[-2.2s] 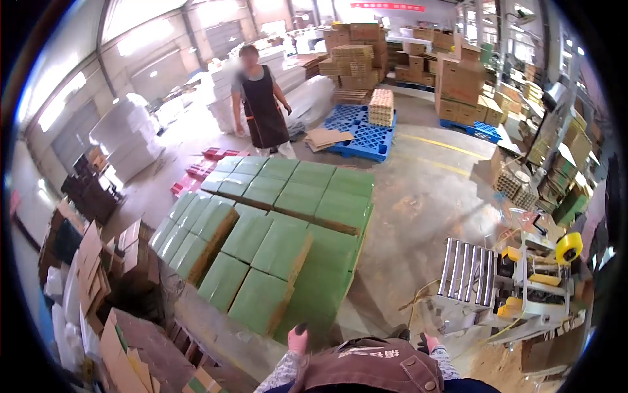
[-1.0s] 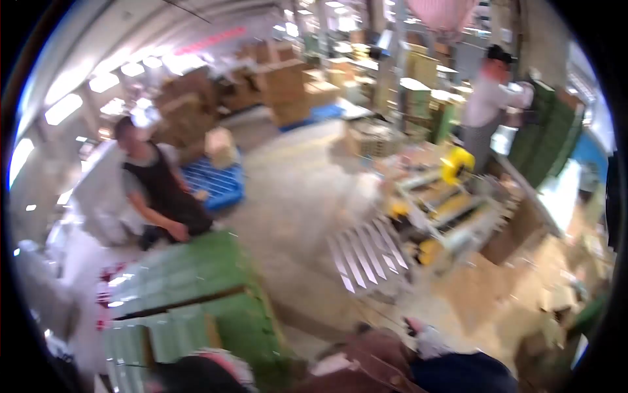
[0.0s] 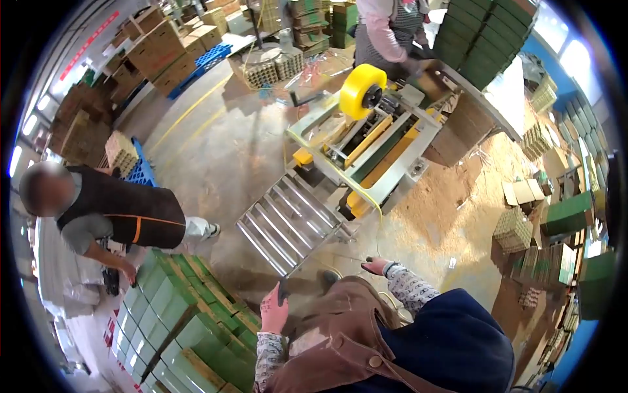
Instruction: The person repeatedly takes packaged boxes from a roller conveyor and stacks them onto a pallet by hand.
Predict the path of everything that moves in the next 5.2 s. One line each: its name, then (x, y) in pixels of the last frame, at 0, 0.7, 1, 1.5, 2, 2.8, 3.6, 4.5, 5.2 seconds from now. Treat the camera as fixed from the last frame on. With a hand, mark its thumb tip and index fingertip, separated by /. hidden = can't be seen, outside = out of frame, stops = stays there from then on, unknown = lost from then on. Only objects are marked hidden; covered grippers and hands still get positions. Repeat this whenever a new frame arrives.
green cardboard box: hidden (309, 198) (309, 198) (309, 198) (309, 198) (280, 236) (276, 357) (261, 383) hidden
green cardboard box: hidden hidden hidden hidden hidden (309, 191) (235, 313) (207, 362) hidden
left hand: (285, 300)/(277, 284) (294, 292)/(289, 280) (286, 294)/(287, 286) (274, 284)/(270, 276) (263, 264)/(268, 262) (246, 261)/(247, 259) outside/(274, 388) outside (248, 356)/(248, 351)
right hand: (362, 266)/(367, 260) (365, 257)/(368, 254) (360, 265)/(364, 266) (360, 251)/(365, 254) (357, 235)/(356, 234) (324, 212)/(322, 222) (259, 323)/(258, 322) (233, 364)/(235, 355) (304, 239)/(313, 212)

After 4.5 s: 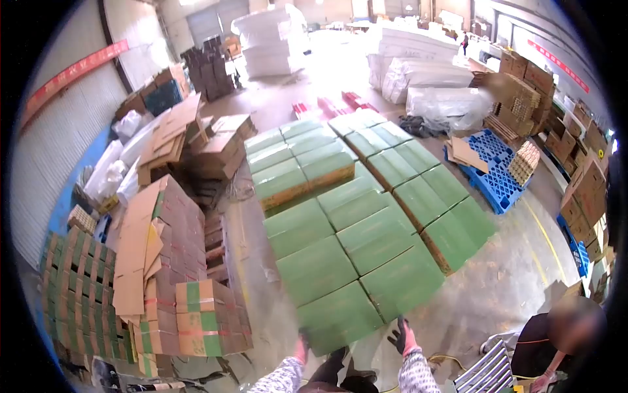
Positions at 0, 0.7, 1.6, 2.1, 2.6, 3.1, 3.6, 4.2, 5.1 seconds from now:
green cardboard box: hidden outside (491, 379) (496, 337) (485, 360) (381, 256) (249, 136) (253, 134) hidden
green cardboard box: hidden hidden outside outside outside (451, 288) (289, 126) (279, 121) hidden
left hand: (297, 331)/(304, 330) (429, 364)/(431, 362) (468, 365)/(470, 362) (483, 323)/(481, 324) (472, 353)/(474, 346) (346, 274)/(343, 252) (241, 150)/(244, 150) (243, 147)/(246, 148) (470, 340)/(473, 332)
right hand: (401, 322)/(402, 319) outside outside (501, 383)/(509, 384) outside (447, 335)/(448, 328) (311, 131)/(311, 133) (298, 122)/(304, 125) (452, 383)/(471, 382)

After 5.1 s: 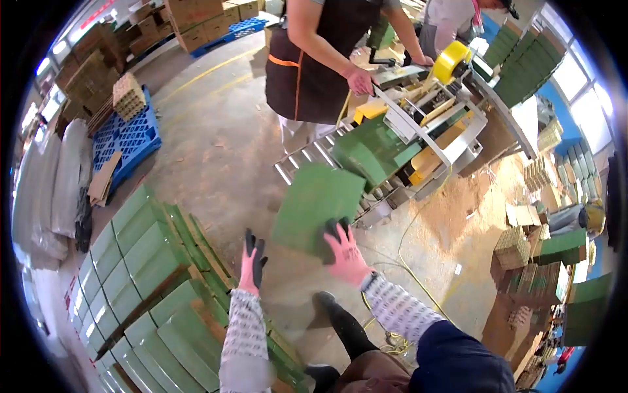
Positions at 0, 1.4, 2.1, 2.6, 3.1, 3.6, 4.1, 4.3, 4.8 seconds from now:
green cardboard box: (317, 211) outside stops
green cardboard box: (373, 150) outside outside stops
green cardboard box: hidden hidden (349, 177) (349, 177) (305, 199) outside outside outside outside
green cardboard box: hidden hidden hidden hidden (363, 156) (252, 280) outside outside outside
left hand: (258, 249)/(251, 236) outside outside (219, 296)/(209, 275) (263, 210)/(255, 201) outside outside outside outside
right hand: (327, 266)/(328, 233) outside outside/(116, 384) (384, 207)/(376, 206) (368, 185)/(374, 167) (257, 274)/(246, 287) outside/(121, 388) (124, 385)/(120, 377) outside/(117, 381)

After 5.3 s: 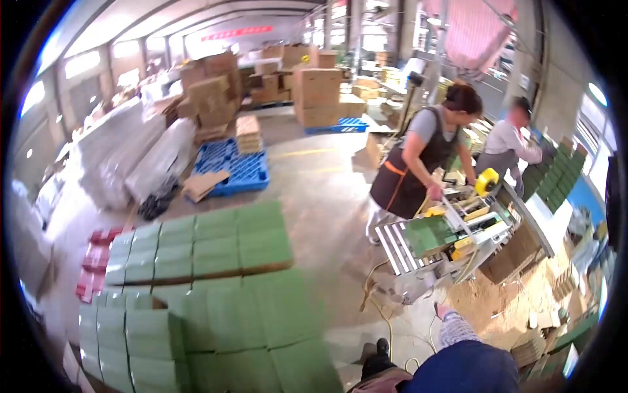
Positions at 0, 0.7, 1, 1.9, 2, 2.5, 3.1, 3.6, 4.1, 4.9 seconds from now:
green cardboard box: (430, 235) (430, 235) (430, 235) (430, 235) (402, 248) (357, 281) outside stops
green cardboard box: hidden hidden hidden (442, 226) (439, 228) (423, 234) (216, 330) (209, 338) (202, 337) (202, 337)

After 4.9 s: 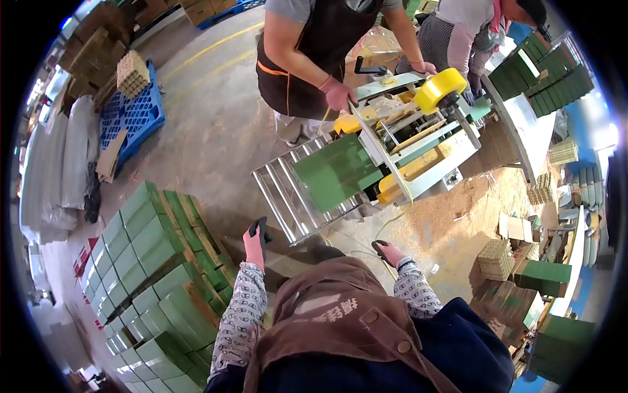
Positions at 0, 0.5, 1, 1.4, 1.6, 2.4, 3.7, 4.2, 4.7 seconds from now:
green cardboard box: (337, 172) (337, 172) (253, 247) (225, 381) (228, 384) (224, 382) hidden (230, 379) (230, 379)
green cardboard box: hidden (363, 156) (336, 171) (225, 278) (192, 342) (192, 344) hidden (210, 353) (210, 353)
green cardboard box: hidden hidden hidden hidden hidden hidden (308, 190) (270, 211) (89, 242)
green cardboard box: hidden hidden hidden hidden hidden hidden (358, 160) (325, 175) (112, 272)
left hand: (260, 225)/(265, 219) (247, 198)/(248, 195) (232, 260)/(218, 257) outside/(253, 388) outside/(254, 387) (251, 391)/(251, 384) (289, 139)/(297, 142) (310, 167)/(311, 174) (120, 242)/(131, 251)
right hand: (375, 244)/(375, 245) (372, 220)/(366, 222) (329, 186)/(318, 192) (236, 288)/(239, 290) (188, 335)/(185, 328) (185, 328)/(180, 317) (248, 224)/(259, 229) (241, 218)/(249, 234) (85, 221)/(89, 228)

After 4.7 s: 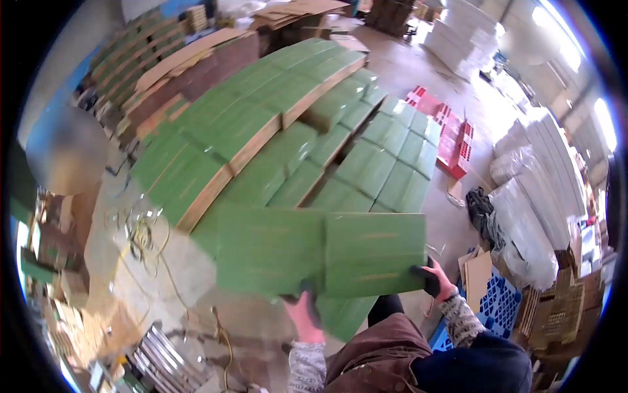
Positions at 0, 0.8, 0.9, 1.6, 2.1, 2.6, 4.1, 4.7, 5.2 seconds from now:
green cardboard box: (375, 253) (430, 116) (429, 119) hidden hidden (425, 125) (425, 125) hidden hidden
green cardboard box: (270, 251) (389, 97) (389, 97) hidden hidden (387, 98) (387, 98) hidden hidden
green cardboard box: hidden hidden hidden (146, 382) (148, 376) (194, 333) (423, 135) hidden hidden
green cardboard box: hidden hidden hidden hidden (137, 390) (164, 366) (395, 98) hidden hidden
left hand: (305, 289)/(286, 280) (401, 102)/(390, 108) (399, 104)/(390, 108) (206, 378)/(202, 373) outside (195, 379)/(194, 370) (370, 228)/(360, 227) (282, 384)/(275, 377) outside
right hand: (417, 266)/(412, 252) (448, 124)/(444, 126) (447, 125)/(442, 127) (261, 258)/(248, 244) (180, 356)/(175, 339) (235, 318)/(235, 296) (429, 201)/(424, 209) (351, 305)/(352, 301) (308, 360)/(308, 350)

